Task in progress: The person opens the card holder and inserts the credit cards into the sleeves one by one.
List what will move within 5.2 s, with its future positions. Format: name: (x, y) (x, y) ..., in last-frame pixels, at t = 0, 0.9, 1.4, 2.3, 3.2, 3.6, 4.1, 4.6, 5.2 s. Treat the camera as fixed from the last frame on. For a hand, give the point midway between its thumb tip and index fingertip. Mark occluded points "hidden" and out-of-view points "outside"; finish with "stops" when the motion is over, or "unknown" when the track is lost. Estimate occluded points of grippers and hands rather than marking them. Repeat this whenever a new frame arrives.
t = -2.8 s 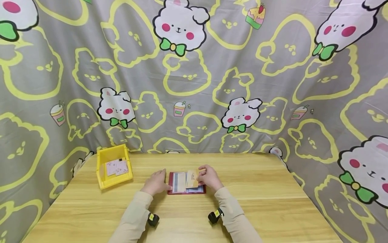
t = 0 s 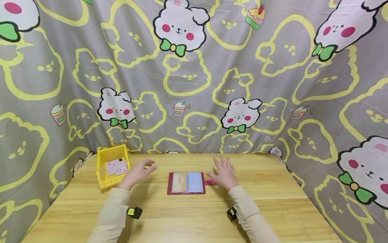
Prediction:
pink floral credit card: (121, 167) (121, 167) (121, 167) (121, 162) (126, 152) (150, 162) (174, 175) (182, 180) (182, 180)
left hand: (155, 164) (113, 151) (110, 155) (111, 155) (118, 151) (142, 160) (169, 172) (178, 178) (175, 179)
right hand: (211, 167) (213, 177) (213, 176) unknown

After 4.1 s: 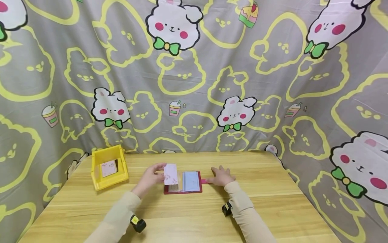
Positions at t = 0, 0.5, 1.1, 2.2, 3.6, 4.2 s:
pink floral credit card: (170, 174) (178, 179) (178, 179) (182, 181) (190, 181) (193, 181)
left hand: (165, 172) (174, 177) (171, 178) (176, 180) (184, 176) (193, 176)

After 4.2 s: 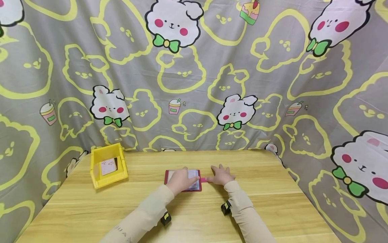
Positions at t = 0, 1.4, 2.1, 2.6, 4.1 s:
pink floral credit card: (192, 180) (175, 180) stops
left hand: (193, 175) (164, 182) (130, 161) unknown

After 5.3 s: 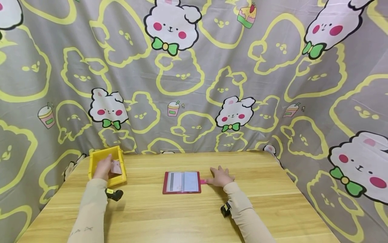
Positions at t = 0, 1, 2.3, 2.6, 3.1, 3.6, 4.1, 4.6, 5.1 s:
pink floral credit card: (115, 167) (108, 160) (172, 163) (179, 169) (185, 171) (188, 169) (193, 169) (191, 174) (188, 177)
left hand: (108, 158) (100, 155) (166, 161) (175, 167) (179, 166) (164, 160) (161, 175) (163, 177) (163, 178)
right hand: (209, 175) (209, 176) (194, 160) (189, 165) (190, 169) (194, 167) (199, 167) (196, 172) (193, 175)

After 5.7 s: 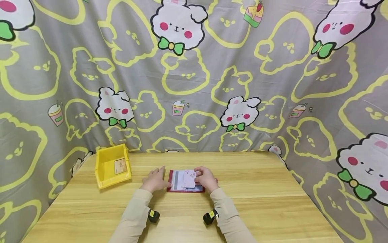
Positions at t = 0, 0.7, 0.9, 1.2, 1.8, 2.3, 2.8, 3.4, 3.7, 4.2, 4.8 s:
pink floral credit card: (189, 178) (184, 179) (181, 180) stops
right hand: (194, 177) (190, 178) (187, 179) (185, 178) (189, 172) (208, 163) (212, 174) stops

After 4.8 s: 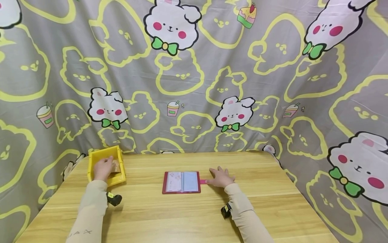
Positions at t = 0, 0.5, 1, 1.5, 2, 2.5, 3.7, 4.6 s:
orange credit card: (115, 167) (114, 166) (114, 167) (110, 163) (110, 155) (135, 154) (177, 179) (180, 181)
left hand: (108, 159) (106, 164) (105, 165) (102, 163) (105, 155) (129, 154) (174, 178) (178, 181)

